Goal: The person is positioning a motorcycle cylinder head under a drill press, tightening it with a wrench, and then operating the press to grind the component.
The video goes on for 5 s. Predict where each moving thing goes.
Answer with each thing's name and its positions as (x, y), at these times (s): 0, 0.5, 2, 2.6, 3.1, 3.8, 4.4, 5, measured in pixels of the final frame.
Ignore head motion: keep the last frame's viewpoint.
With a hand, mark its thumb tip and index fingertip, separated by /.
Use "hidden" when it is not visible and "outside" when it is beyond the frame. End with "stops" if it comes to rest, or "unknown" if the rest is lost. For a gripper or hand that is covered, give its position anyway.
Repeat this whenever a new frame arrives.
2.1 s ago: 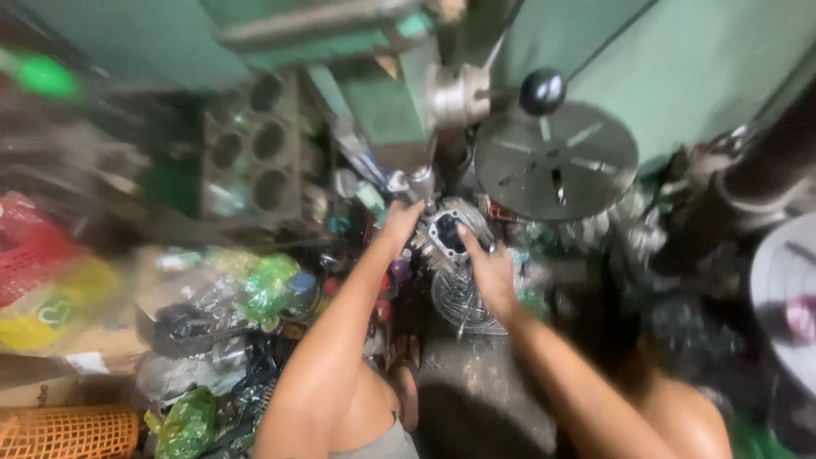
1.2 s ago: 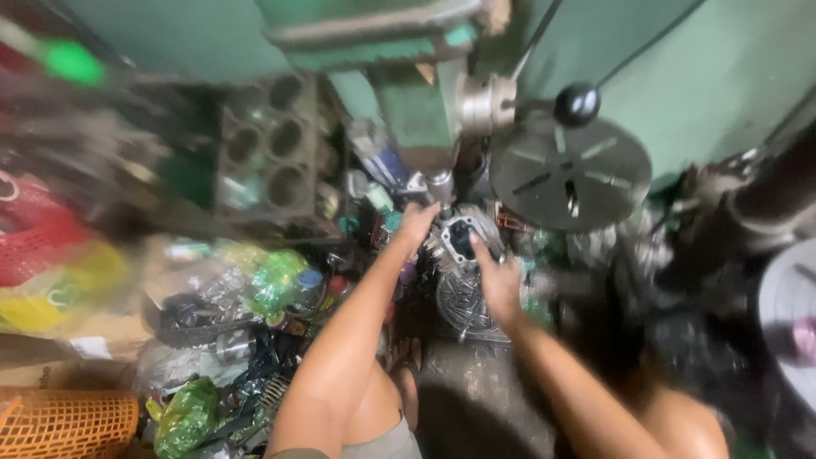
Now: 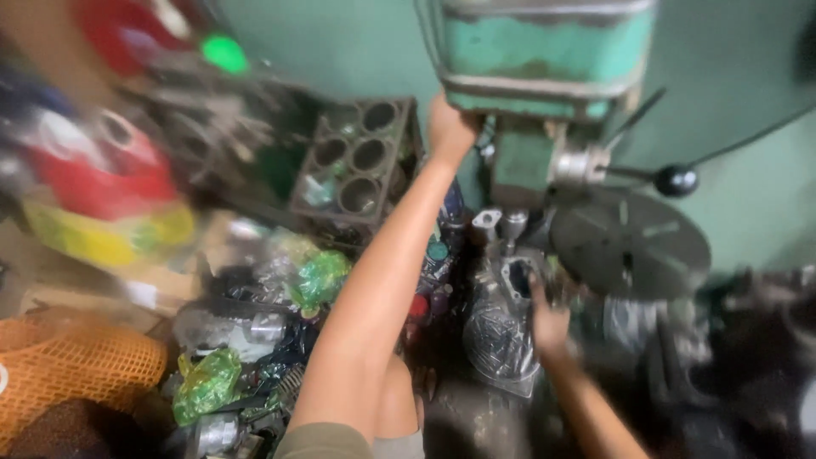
silver finned motorcycle cylinder head: (513, 279) (522, 280) (512, 287) (508, 280) (504, 278) (515, 276) (496, 347) (500, 373)
long metal wrench: hidden hidden (590, 321) (523, 316) (451, 292) (457, 291) (498, 299) (577, 361)
left hand: (483, 95)/(477, 97) (507, 244)/(490, 268) (499, 262)/(495, 271) (495, 261)/(496, 276) (495, 271)/(475, 293) (469, 308)/(459, 314) (471, 334)/(468, 330) (512, 331)/(474, 324)
right hand: (525, 277)/(553, 299) (529, 267)/(546, 301) (578, 302)/(572, 301) (504, 307)/(507, 303) (514, 278)/(523, 274) (441, 281)/(459, 277) (479, 305)/(482, 303) (558, 359)/(562, 373)

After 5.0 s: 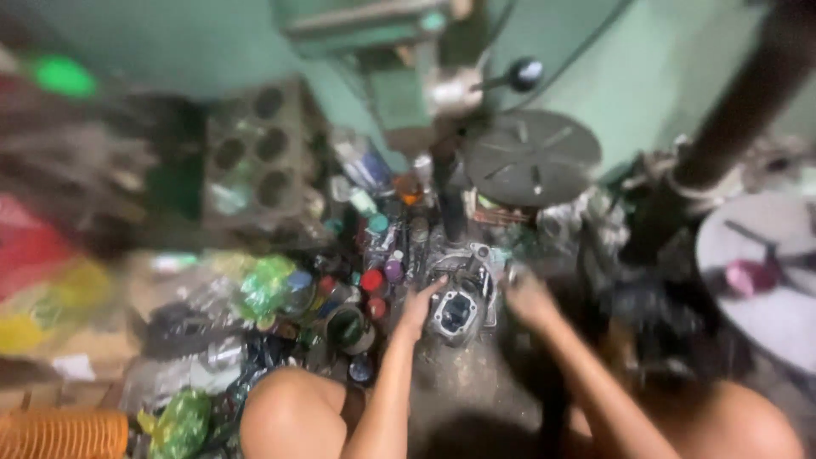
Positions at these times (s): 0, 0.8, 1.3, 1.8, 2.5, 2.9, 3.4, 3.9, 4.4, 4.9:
silver finned motorcycle cylinder head: (455, 310) (517, 319) (565, 315) (561, 305) (479, 292) (451, 256) (435, 228) (435, 219) (435, 227) (429, 217)
long metal wrench: (514, 274) (490, 369) (499, 365) (508, 361) (484, 375) (504, 307) (444, 183) stops
left hand: (453, 268)/(421, 275) (542, 328)/(527, 295) (562, 338)/(572, 309) (570, 345)/(568, 266) (470, 267)/(439, 268) (424, 219)/(435, 234) (412, 179)/(421, 205) (411, 173)/(425, 194) (413, 188)/(436, 198) (406, 170)/(413, 193)
right hand: (497, 278)/(506, 290) (533, 309)/(512, 309) (593, 309)/(558, 298) (587, 307)/(550, 303) (509, 292)/(475, 307) (446, 258)/(453, 241) (424, 190)/(429, 188) (432, 191)/(434, 186) (424, 191)/(429, 183) (420, 186)/(424, 184)

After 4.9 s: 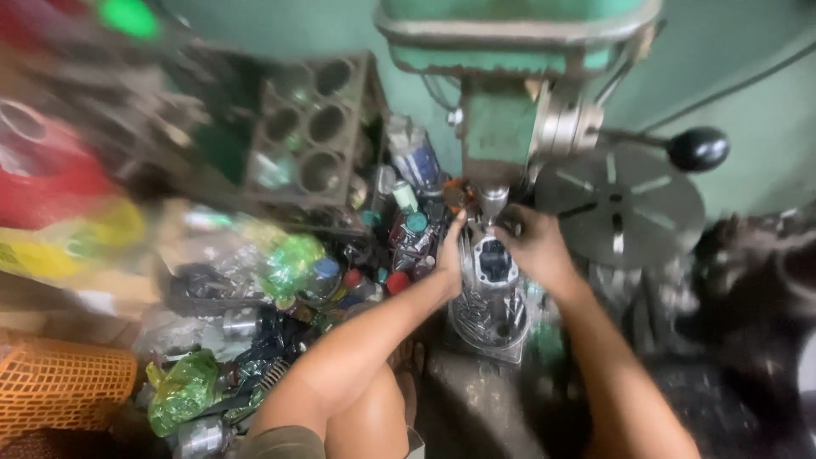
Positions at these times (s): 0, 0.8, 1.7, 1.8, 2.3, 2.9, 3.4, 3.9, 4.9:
long metal wrench: (513, 227) (555, 275) (511, 300) (496, 303) (456, 289) (533, 270) (556, 207) (539, 221) (587, 235)
left hand: (477, 207)/(474, 224) (463, 211)/(478, 231) (458, 213)/(453, 233) (459, 214)/(454, 233) (463, 211)/(474, 233) (467, 202)/(463, 227) (476, 196)/(469, 217) (470, 200)/(469, 215) (475, 195)/(474, 218)
right hand: (487, 224)/(491, 222) (599, 288)/(611, 246) (503, 306)/(501, 293) (487, 304)/(488, 297) (444, 295)/(446, 281) (542, 294)/(557, 274) (561, 212)/(545, 225) (562, 197)/(568, 216) (587, 221)/(587, 224)

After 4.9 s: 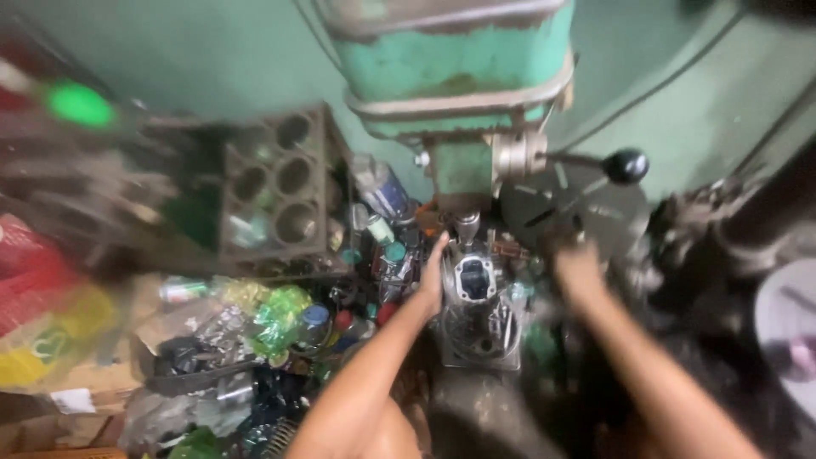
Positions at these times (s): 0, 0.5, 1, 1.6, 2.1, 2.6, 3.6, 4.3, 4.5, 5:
left hand: (457, 224)/(457, 242) (404, 185)/(386, 185) (398, 174)/(376, 166) (464, 228)/(456, 239) (464, 230)/(452, 239) (466, 227)/(450, 237) (475, 230)/(462, 242) (463, 232)/(453, 239) (457, 233)/(446, 241) (464, 231)/(451, 239)
right hand: (556, 226)/(555, 228) (471, 284)/(511, 277) (482, 285)/(507, 278) (483, 280)/(509, 277) (483, 278)/(508, 278) (483, 281)/(504, 283) stops

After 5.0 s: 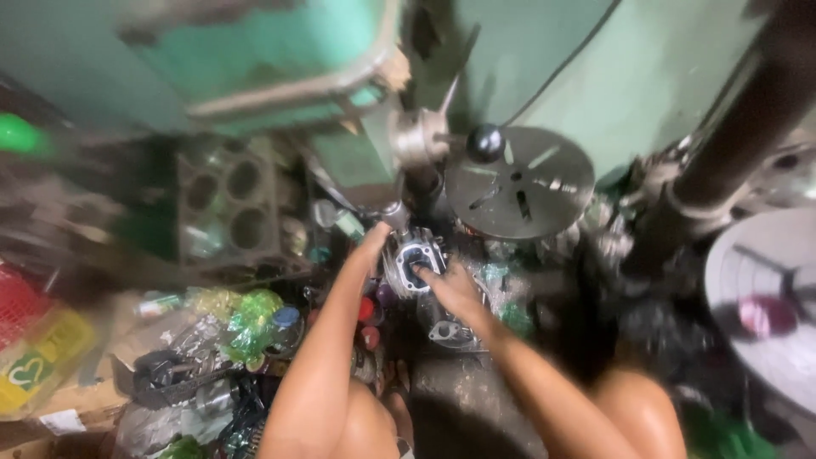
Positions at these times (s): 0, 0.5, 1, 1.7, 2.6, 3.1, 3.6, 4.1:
left hand: (396, 221)/(392, 230) (401, 217)/(401, 230) (407, 218)/(409, 231) (390, 225)/(381, 237) (394, 227)/(383, 233) (397, 232)/(398, 237) (411, 254)/(398, 242) (402, 226)/(399, 238)
right hand: (410, 271)/(439, 272) (412, 272)/(443, 270) (412, 270)/(441, 271) (419, 263)/(448, 266) (430, 255)/(452, 266) (429, 254)/(452, 267) (430, 255)/(455, 267) (425, 256)/(450, 272)

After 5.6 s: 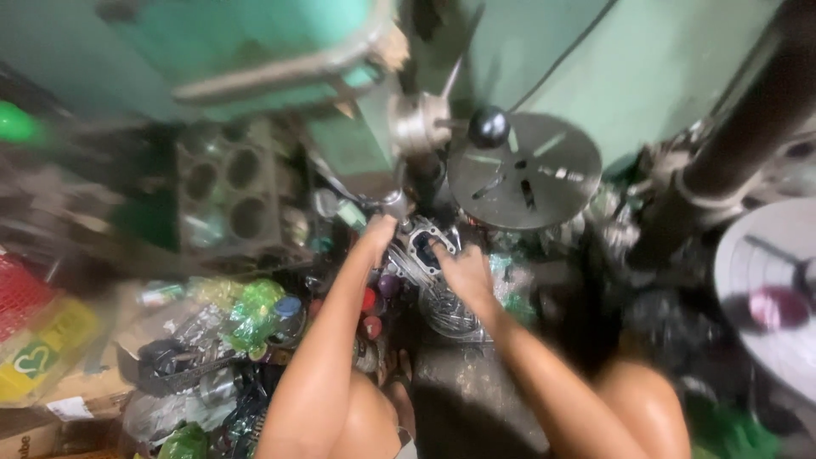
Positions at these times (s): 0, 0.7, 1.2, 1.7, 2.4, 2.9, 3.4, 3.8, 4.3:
left hand: (411, 212)/(394, 220) (405, 207)/(400, 223) (402, 213)/(400, 227) (399, 209)/(395, 229) (400, 221)/(403, 234) (401, 218)/(403, 232) (400, 216)/(401, 230) stops

